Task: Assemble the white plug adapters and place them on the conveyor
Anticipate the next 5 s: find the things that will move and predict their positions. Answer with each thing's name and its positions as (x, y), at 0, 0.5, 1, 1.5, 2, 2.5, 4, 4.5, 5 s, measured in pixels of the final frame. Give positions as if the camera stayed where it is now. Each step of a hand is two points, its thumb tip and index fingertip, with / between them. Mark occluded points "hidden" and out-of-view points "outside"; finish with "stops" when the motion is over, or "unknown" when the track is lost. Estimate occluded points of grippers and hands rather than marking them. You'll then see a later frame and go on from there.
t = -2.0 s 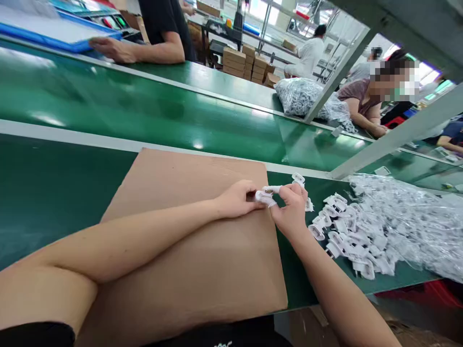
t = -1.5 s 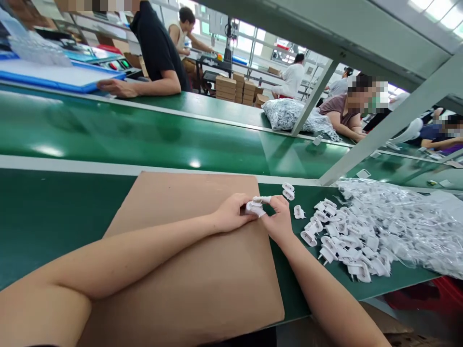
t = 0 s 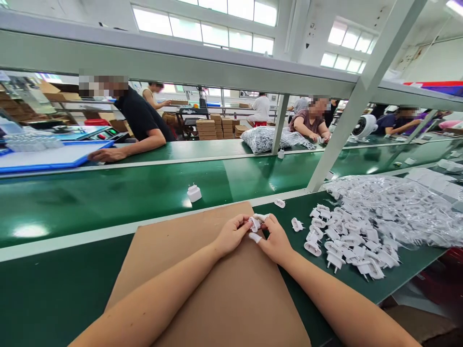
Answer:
white adapter body: hidden hidden hidden (306, 178) (306, 178) (306, 178) hidden (271, 185) (258, 195)
white pronged plug cap: (255, 225) (260, 217) (261, 217) (258, 221) (257, 223) (258, 226) hidden (255, 231) (263, 223)
left hand: (255, 221)/(256, 221) (252, 218)/(255, 220) (254, 222)/(256, 215) (254, 221)/(256, 223) (254, 221)/(253, 230) (255, 226)/(252, 229) (255, 173)/(261, 186) (274, 185)/(259, 179) (253, 197)/(251, 184)
right hand: (253, 234)/(253, 223) (262, 222)/(258, 218) (261, 221)/(258, 218) (258, 224)/(256, 213) (256, 226)/(255, 222) (254, 228)/(253, 224) unknown

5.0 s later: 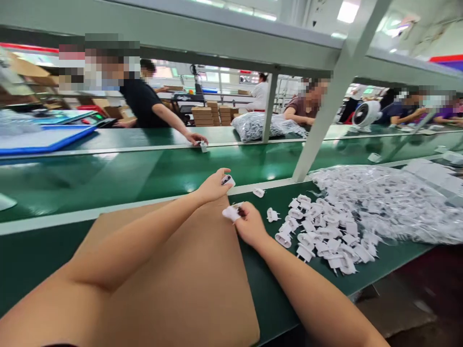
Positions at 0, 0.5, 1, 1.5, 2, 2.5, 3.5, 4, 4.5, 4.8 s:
white adapter body: (228, 181) (192, 227) (172, 228) (165, 229) (196, 184) (121, 161) stops
white pronged plug cap: (230, 212) (73, 236) (69, 231) (121, 230) (193, 177) (103, 158) stops
white pronged plug cap: (258, 193) (258, 193) (258, 193) (258, 193) (256, 192) (237, 212) (227, 217) (232, 212) (229, 214) (230, 217)
left hand: (231, 185)/(230, 172) (221, 234)/(221, 222) (220, 231)/(216, 229) (220, 232)/(217, 228) (212, 189)/(209, 183) (210, 189)/(205, 176) (225, 220)/(226, 211) (224, 219)/(228, 219) (224, 222)/(222, 226) (225, 228)/(221, 229)
right hand: (225, 212)/(229, 212) (222, 215)/(223, 211) (219, 221)/(214, 218) (228, 224)/(224, 227) (239, 210)/(247, 194) (234, 211)/(233, 206) (219, 218)/(226, 208) (224, 214)/(237, 198) (223, 214)/(236, 199) (227, 215)/(233, 204)

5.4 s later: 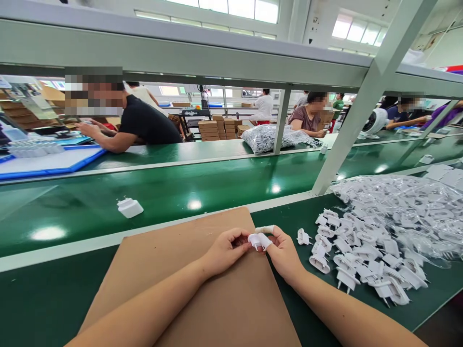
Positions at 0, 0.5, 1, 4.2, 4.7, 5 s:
white pronged plug cap: (257, 240) (254, 239) (243, 252) (253, 262) (262, 240) (247, 242)
white adapter body: hidden hidden hidden (279, 191) (234, 235) (240, 253)
left hand: (254, 243)/(254, 242) (252, 238)/(248, 241) (251, 236)/(246, 244) (278, 197)/(274, 184) (242, 238)/(239, 225) (251, 260)/(249, 241)
right hand: (256, 238)/(256, 232) (255, 244)/(253, 238) (252, 252)/(244, 244) (242, 293)/(244, 271) (261, 237)/(260, 234) (256, 236)/(256, 228)

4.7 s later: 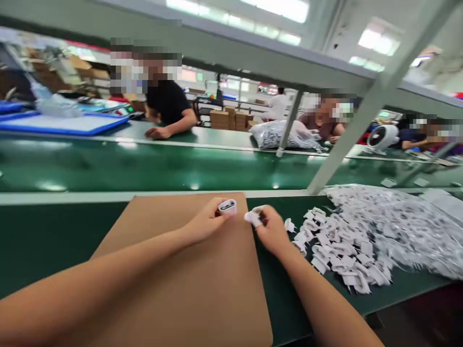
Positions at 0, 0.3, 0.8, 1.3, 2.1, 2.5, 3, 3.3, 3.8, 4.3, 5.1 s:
white pronged plug cap: (250, 217) (236, 214) (222, 221) (220, 221) (231, 221) (229, 187) (214, 173) (204, 173) stops
white adapter body: (227, 207) (212, 222) (199, 220) (195, 220) (207, 223) (228, 194) (214, 178) (177, 173) stops
left hand: (234, 213)/(233, 204) (238, 235)/(240, 220) (237, 232)/(235, 227) (238, 232)/(234, 228) (239, 233)/(236, 229) (232, 198)/(231, 190) (219, 182)/(210, 167) (239, 208)/(244, 199) (240, 212)/(244, 200) (244, 216)/(247, 210) (246, 222)/(252, 218)
right hand: (250, 217)/(250, 215) (247, 214)/(248, 209) (240, 224)/(233, 219) (240, 222)/(233, 217) (241, 224)/(237, 223) (241, 220)/(244, 208) (241, 223)/(239, 214) (245, 216)/(242, 211) (258, 203)/(244, 205) (261, 202)/(246, 204) (253, 206)/(249, 228)

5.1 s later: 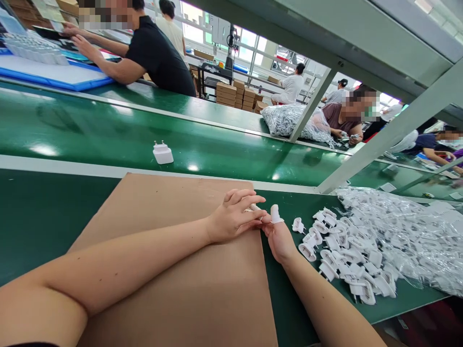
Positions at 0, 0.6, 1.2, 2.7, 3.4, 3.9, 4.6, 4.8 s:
white pronged plug cap: (298, 226) (298, 226) (298, 226) (282, 219) (257, 227) (255, 232) (270, 209) (263, 212)
white adapter body: hidden hidden (320, 183) (320, 183) (320, 183) (306, 182) (256, 232) (244, 224)
left hand: (258, 218)/(265, 215) (258, 223)/(267, 212) (260, 223)/(266, 207) (252, 201)/(254, 200) (270, 182)/(269, 167) (285, 182)/(284, 174) (252, 231)/(249, 219) (253, 232)/(248, 221)
right hand: (271, 205)/(262, 227) (276, 202)/(259, 225) (286, 197)/(256, 195) (283, 222)/(278, 210) (263, 238)/(253, 216) (260, 241)/(255, 236) (272, 212)/(270, 204) (261, 211)/(263, 206)

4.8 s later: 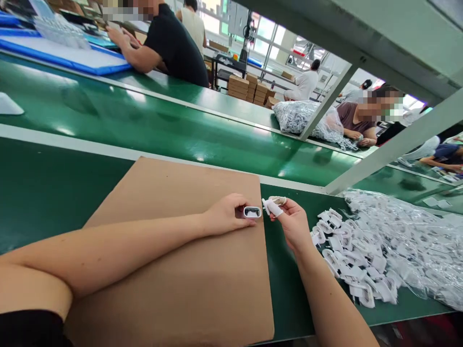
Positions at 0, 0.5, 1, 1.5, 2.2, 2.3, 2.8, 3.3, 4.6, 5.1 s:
white pronged plug cap: (268, 205) (247, 209) (251, 211) (250, 210) (249, 210) (250, 211) (258, 216) (241, 151) (194, 138) (194, 138)
white adapter body: (252, 212) (239, 209) (243, 212) (243, 211) (242, 212) (243, 214) (256, 222) (241, 156) (194, 145) (194, 145)
white adapter body: (340, 182) (340, 182) (340, 182) (340, 182) (340, 182) (340, 182) (340, 182) (340, 182) (253, 205) (254, 211)
white pronged plug cap: hidden hidden hidden hidden hidden hidden hidden hidden (288, 205) (270, 206)
left hand: (257, 224)/(253, 213) (257, 222)/(252, 219) (257, 224)/(252, 222) (256, 224)/(254, 220) (256, 224)/(252, 220) (256, 225)/(253, 220) (258, 225)/(252, 219) (237, 157)/(232, 153) (259, 217)/(262, 199) (256, 222)/(254, 215)
right hand: (267, 203)/(269, 200) (262, 212)/(255, 211) (261, 216)/(257, 219) (265, 214)/(257, 210) (264, 214)/(257, 216) (264, 216)/(257, 217) (263, 215)/(263, 200) (319, 217)/(319, 210) (289, 204)/(286, 193) (266, 205)/(270, 194)

